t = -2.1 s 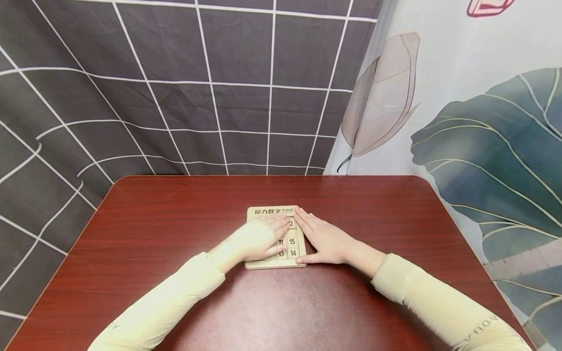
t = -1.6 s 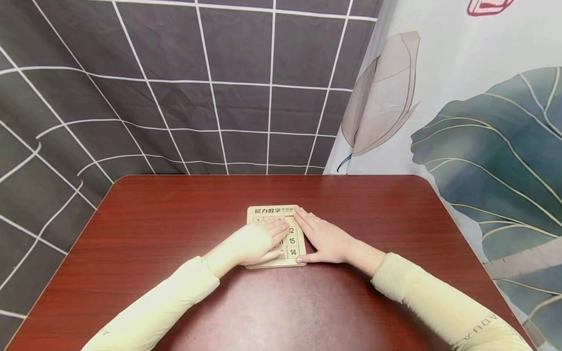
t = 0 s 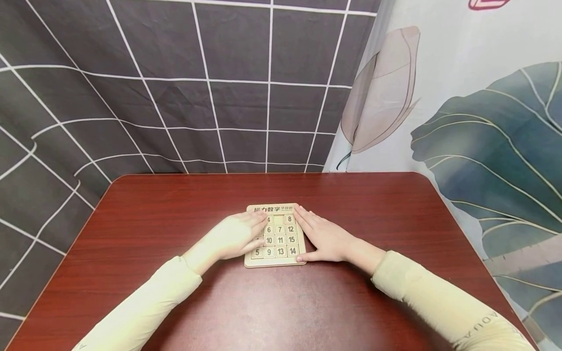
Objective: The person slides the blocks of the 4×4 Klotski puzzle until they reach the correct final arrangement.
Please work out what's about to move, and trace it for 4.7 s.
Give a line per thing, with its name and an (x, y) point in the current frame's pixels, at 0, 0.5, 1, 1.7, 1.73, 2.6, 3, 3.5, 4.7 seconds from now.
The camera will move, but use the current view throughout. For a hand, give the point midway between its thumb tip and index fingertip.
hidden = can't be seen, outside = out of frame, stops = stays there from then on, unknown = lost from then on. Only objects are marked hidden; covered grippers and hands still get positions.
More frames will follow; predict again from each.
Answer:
left hand: (269, 232) (277, 232) (269, 235) (261, 233) (263, 233) (257, 244) (258, 241) (258, 234) (256, 246)

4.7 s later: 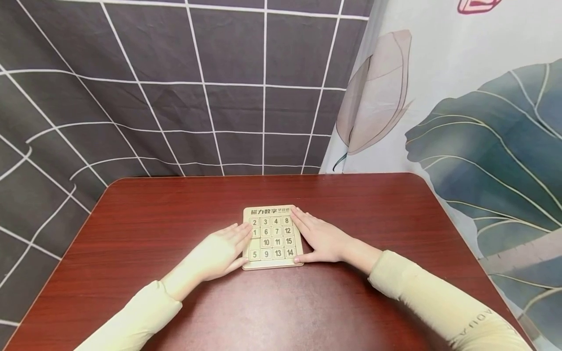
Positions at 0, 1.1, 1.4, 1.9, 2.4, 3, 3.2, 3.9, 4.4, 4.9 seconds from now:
wooden tile number 5: (255, 254) (254, 243) (254, 243) (254, 242) (254, 242) (254, 242) (254, 242) (254, 242) (254, 242) hidden
wooden tile number 13: (278, 253) (278, 253) (278, 253) (278, 253) (278, 253) (270, 253) (266, 254) hidden hidden hidden
wooden tile number 14: (290, 253) (290, 253) (290, 253) (290, 253) (290, 253) (290, 253) (290, 253) (290, 251) (278, 253) hidden
left hand: (253, 247) (253, 258) (260, 266) (260, 273) (263, 270) (268, 269) (262, 269) (288, 268) (276, 269) (287, 257)

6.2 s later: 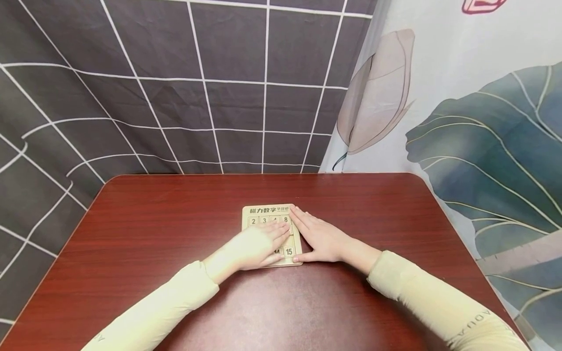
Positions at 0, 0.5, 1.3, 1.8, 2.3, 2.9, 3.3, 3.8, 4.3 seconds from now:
left hand: (290, 246) (292, 257) (289, 237) (287, 241) (279, 232) (283, 233) (268, 234) (278, 234) (263, 233)

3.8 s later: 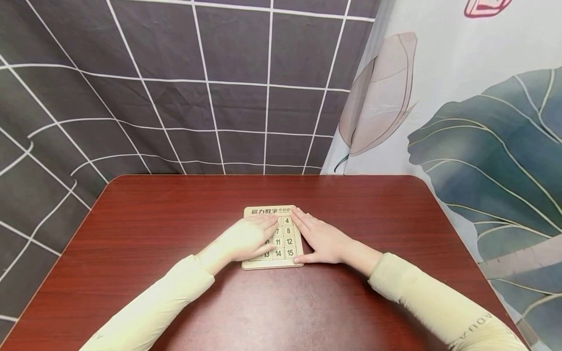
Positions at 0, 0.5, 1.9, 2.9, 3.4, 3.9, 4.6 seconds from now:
left hand: (280, 235) (265, 234) (256, 245) (256, 246) (256, 253) (256, 255) (255, 264)

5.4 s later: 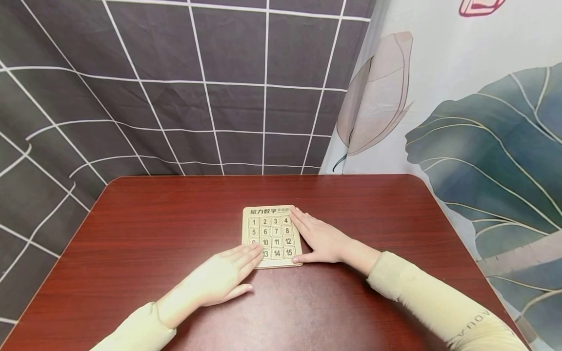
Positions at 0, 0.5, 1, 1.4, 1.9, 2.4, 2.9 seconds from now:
left hand: (261, 272) (255, 273) (263, 273) (278, 270) (265, 271) (279, 270) (282, 271)

